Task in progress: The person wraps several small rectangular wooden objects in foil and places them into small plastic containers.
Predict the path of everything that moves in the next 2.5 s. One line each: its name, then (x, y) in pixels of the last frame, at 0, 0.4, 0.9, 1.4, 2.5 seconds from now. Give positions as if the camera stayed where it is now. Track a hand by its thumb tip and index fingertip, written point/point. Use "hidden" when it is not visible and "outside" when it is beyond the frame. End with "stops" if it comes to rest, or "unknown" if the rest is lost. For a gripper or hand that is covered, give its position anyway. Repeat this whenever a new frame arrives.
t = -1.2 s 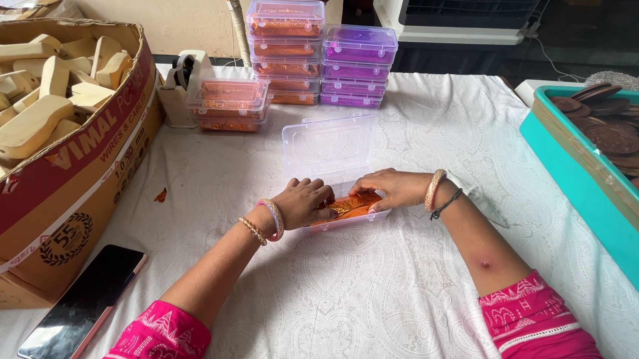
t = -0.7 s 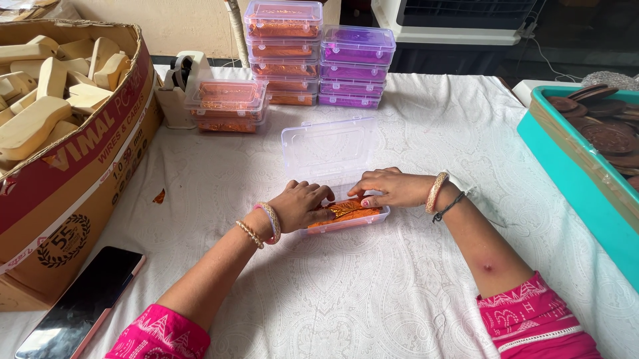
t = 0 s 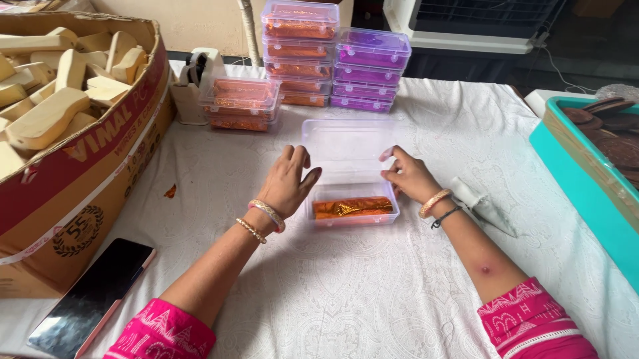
open clear plastic container: (349, 182) (384, 158) stops
white cloth rag: (479, 205) (479, 205) (479, 205) (469, 203) (350, 163)
left hand: (319, 170)/(305, 167) (321, 168)/(309, 160) (231, 113)/(221, 109) (36, 139)/(49, 114) (327, 176)/(355, 175)
right hand: (381, 175)/(381, 166) (431, 158)/(431, 144) (447, 164)/(458, 154) (458, 197)/(456, 186) (348, 171)/(344, 151)

